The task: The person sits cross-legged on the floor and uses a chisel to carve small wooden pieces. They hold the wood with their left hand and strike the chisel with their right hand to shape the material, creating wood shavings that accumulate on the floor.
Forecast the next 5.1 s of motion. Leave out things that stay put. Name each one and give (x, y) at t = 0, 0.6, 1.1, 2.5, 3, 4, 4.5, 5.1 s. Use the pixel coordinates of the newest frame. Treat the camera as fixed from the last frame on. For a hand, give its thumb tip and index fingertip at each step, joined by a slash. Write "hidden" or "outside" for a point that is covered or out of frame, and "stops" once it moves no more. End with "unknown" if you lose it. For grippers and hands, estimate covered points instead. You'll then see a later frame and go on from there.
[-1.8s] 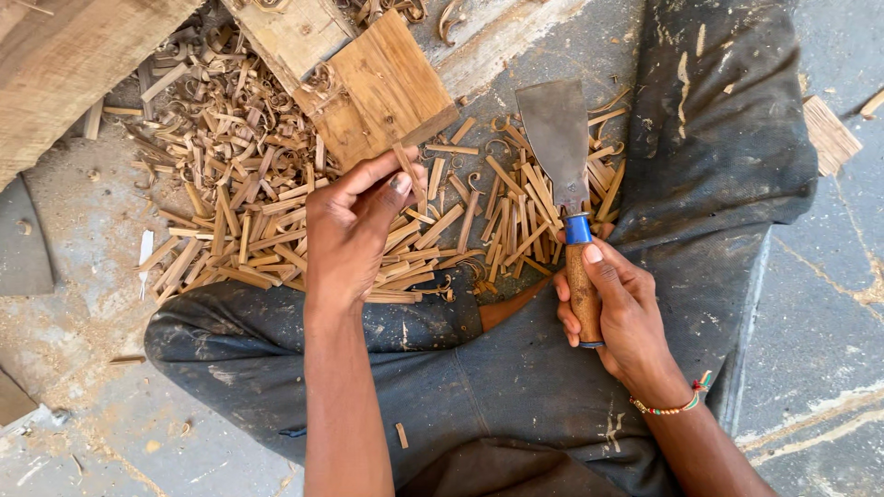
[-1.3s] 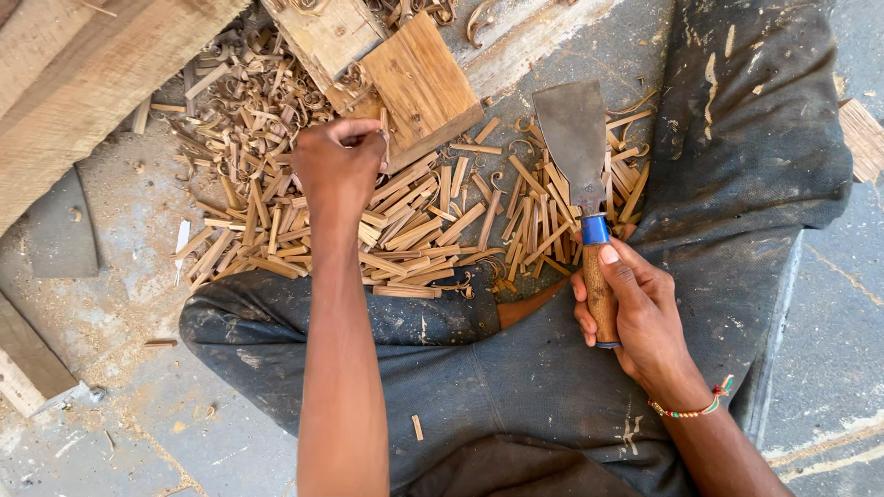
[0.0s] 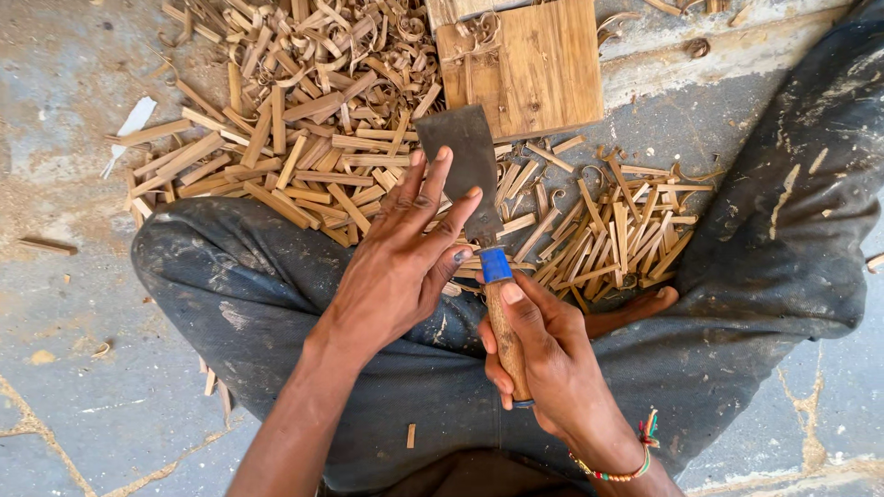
wide chisel with wooden handle and blue collar: (490, 251) (610, 264) (812, 349) (800, 334) (821, 338) (827, 339) stops
small thin wooden strip: (468, 80) (468, 80) (505, 128) hidden hidden hidden hidden hidden
left hand: (461, 251)/(479, 194) (461, 145)/(450, 113) (492, 148)/(495, 111) (424, 163)/(432, 148) (452, 191)/(458, 180) (489, 211)/(488, 200) (484, 194)/(484, 164) (475, 179)/(479, 164)
right hand: (509, 285)/(479, 294) (624, 317)/(587, 292) (812, 391)/(767, 362) (805, 368)/(764, 373) (827, 359)/(788, 372) (834, 361)/(791, 371) (837, 361)/(793, 371) (843, 362)/(795, 368)

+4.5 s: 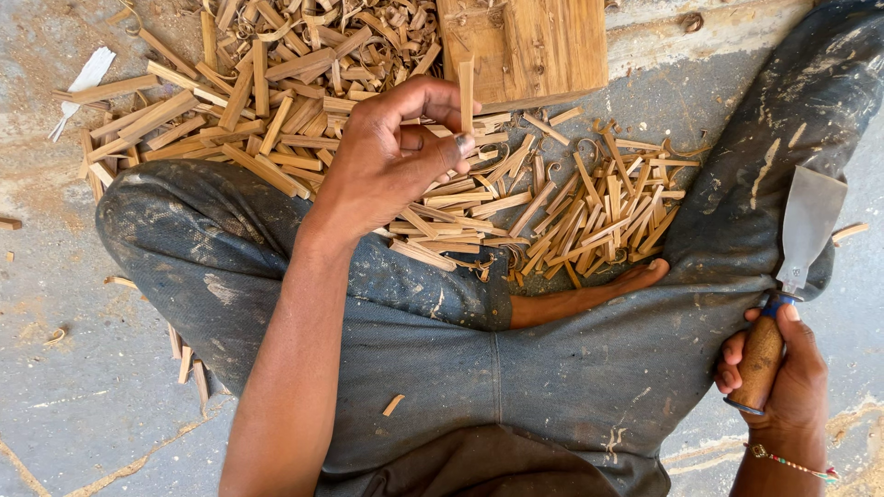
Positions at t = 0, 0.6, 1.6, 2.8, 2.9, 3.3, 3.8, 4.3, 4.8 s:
wide chisel with wooden handle and blue collar: (787, 289) (789, 286) (729, 284) (496, 240) (496, 237) (488, 201) (496, 214) (484, 162) (646, 227)
small thin wooden strip: (467, 102) (461, 99) (477, 34) stops
left hand: (468, 144)/(469, 110) (458, 127)/(462, 112) (451, 107)/(423, 71) (482, 274)/(500, 210) (482, 261)/(503, 197) (470, 217)/(502, 167) (478, 241)/(502, 184) (463, 202)/(475, 125) (505, 107)/(494, 59)
right hand: (794, 310)/(754, 321) (799, 311)/(756, 318) (697, 341)/(685, 305) (520, 278)/(483, 273) (517, 269)/(480, 272) (501, 237)/(472, 245) (512, 250)/(479, 248) (498, 198)/(469, 209) (663, 270)/(613, 239)

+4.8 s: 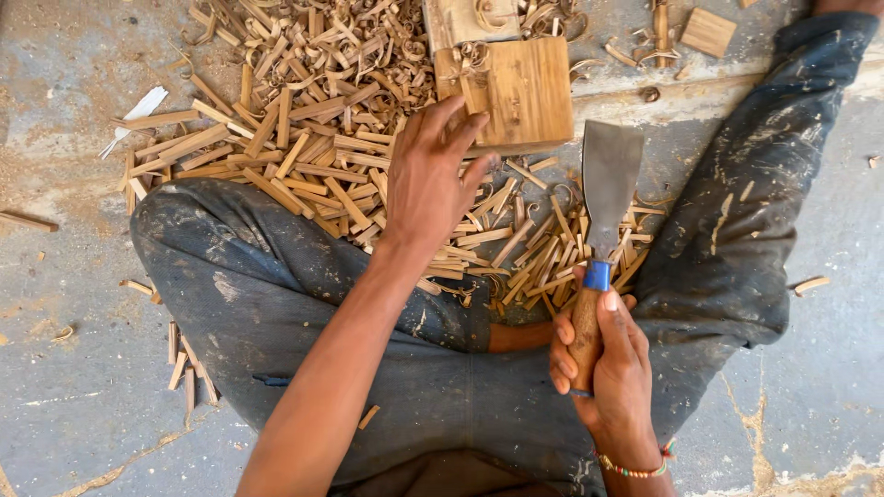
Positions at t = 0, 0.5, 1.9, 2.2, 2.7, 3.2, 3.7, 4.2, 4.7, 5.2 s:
wide chisel with wooden handle and blue collar: (599, 258) (568, 290) (481, 191) (550, 218) (619, 482) (581, 460) (584, 462) (583, 320) (478, 209) (469, 191)
small thin wooden strip: (467, 97) (470, 98) hidden (482, 105) (508, 140) (510, 188) (485, 157) (469, 95) (469, 95) hidden
left hand: (485, 157)/(476, 119) (471, 138)/(459, 133) (451, 194)/(480, 149) (454, 159)/(461, 130) (496, 163)/(497, 136) (507, 196)/(521, 175) (489, 174)/(480, 157) (441, 107)/(432, 98) (416, 170)/(418, 153) (424, 165)/(424, 148)
right hand: (613, 294)/(575, 269) (581, 324)/(550, 297) (496, 220)/(473, 238) (567, 259)/(528, 244) (618, 476)/(597, 451) outside/(586, 482) outside/(600, 482) (585, 376)/(569, 377) (486, 233)/(469, 244) (476, 216)/(456, 219)

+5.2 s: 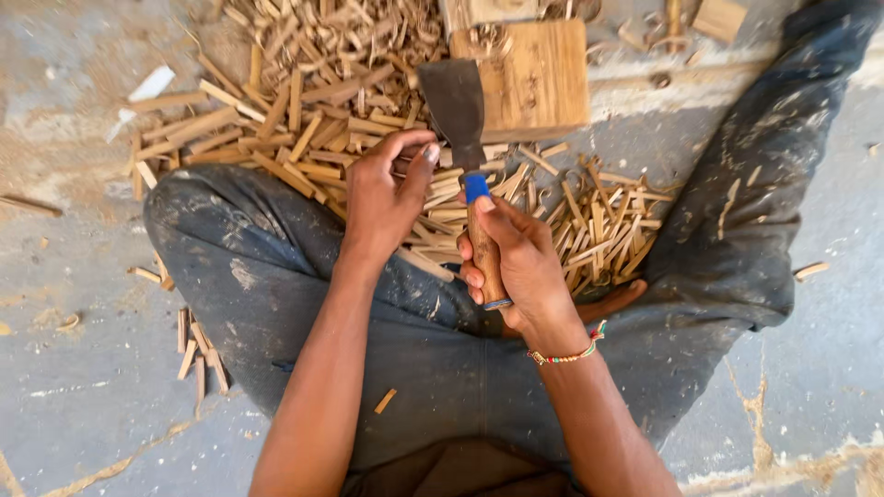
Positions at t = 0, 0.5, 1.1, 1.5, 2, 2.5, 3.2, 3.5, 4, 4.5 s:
wide chisel with wooden handle and blue collar: (475, 181) (485, 195) (485, 189) (485, 190) (476, 188) (469, 176) (463, 190) (467, 184) (636, 257) (631, 448)
left hand: (426, 154)/(427, 137) (412, 104)/(416, 79) (445, 118)/(447, 107) (472, 122)/(449, 118) (477, 122)/(436, 99) (473, 122)/(429, 95) (458, 111)/(422, 87) (464, 121)/(423, 93) (453, 106)/(451, 98) (451, 113)/(456, 95)
right hand: (483, 206)/(461, 209) (495, 217)/(475, 221) (499, 208)/(467, 211) (493, 214)/(471, 213) (482, 207)/(460, 210) (472, 194)/(452, 199) (469, 209)/(449, 213) (470, 201)/(450, 206) (638, 304)/(604, 278) (612, 463)/(622, 448)

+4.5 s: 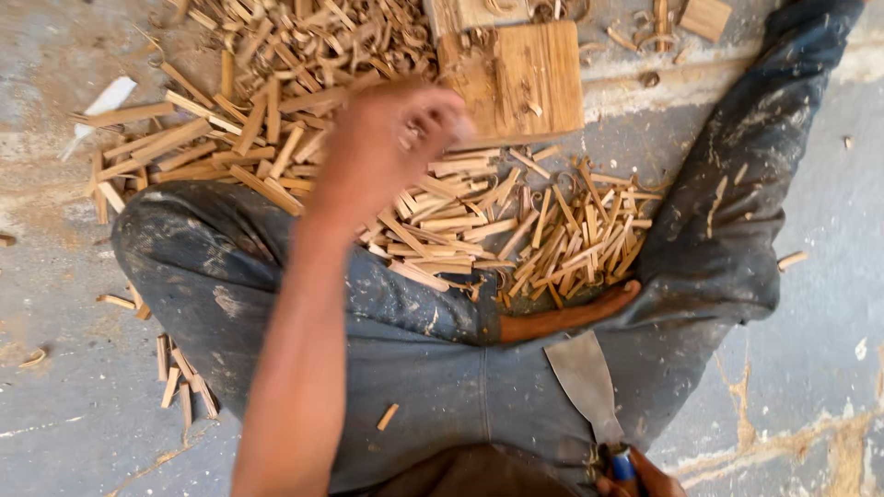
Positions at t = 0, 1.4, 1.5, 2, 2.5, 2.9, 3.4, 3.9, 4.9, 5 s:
wide chisel with wooden handle and blue collar: (616, 447) (610, 454) (609, 455) (612, 454) (608, 452) (605, 451) (605, 448) (601, 445) (587, 209) (574, 230)
small thin wooden strip: hidden hidden hidden (525, 75) (502, 94) (478, 96) (453, 96) (396, 88) (465, 108) (464, 106)
left hand: (461, 137)/(467, 118) (387, 149)/(408, 152) (392, 147)/(411, 144) (493, 86)/(490, 87) (486, 128)/(489, 117) (460, 117)/(466, 106) (439, 113)/(438, 102) (395, 105)/(394, 94) (454, 131)/(451, 119) (454, 129)/(450, 115)
right hand: (600, 464)/(607, 447) (593, 466)/(602, 457) (591, 466)/(601, 459) (588, 457)/(600, 444) (588, 462)/(601, 443) (588, 463)/(597, 455) (586, 460)/(594, 453) (587, 461)/(593, 450) (570, 232)/(559, 217) (557, 251)/(544, 236)

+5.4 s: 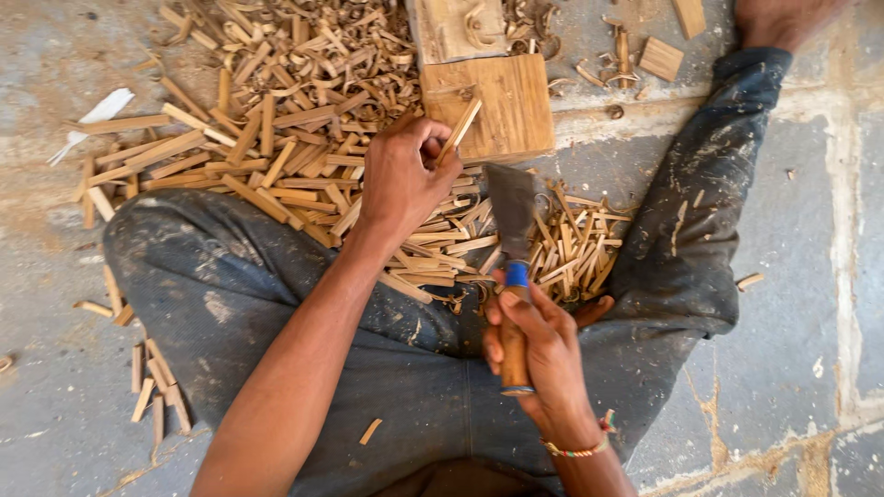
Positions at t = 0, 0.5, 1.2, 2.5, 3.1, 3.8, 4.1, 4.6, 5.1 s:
wide chisel with wooden handle and blue collar: (517, 271) (557, 321) (584, 310) (477, 294) (466, 289) (597, 279) (568, 312) (524, 307) (486, 296)
small thin wooden strip: (460, 131) (454, 111) (450, 122) (447, 130) (447, 130) (447, 122) (454, 127) (448, 133) (448, 133)
left hand: (448, 151)/(444, 139) (445, 143)/(441, 128) (446, 129)/(435, 125) (454, 294)/(472, 252) (435, 261)/(468, 216) (458, 137)/(440, 117) (447, 129)/(438, 129) (416, 140)/(408, 130) (461, 298)/(473, 253)
right hand: (506, 297)/(493, 277) (552, 355)/(535, 324) (571, 365)/(561, 316) (503, 323)/(475, 297) (482, 299)/(464, 289) (604, 324)/(575, 288) (577, 356)/(553, 317) (533, 363)/(525, 310) (512, 334)/(490, 295)

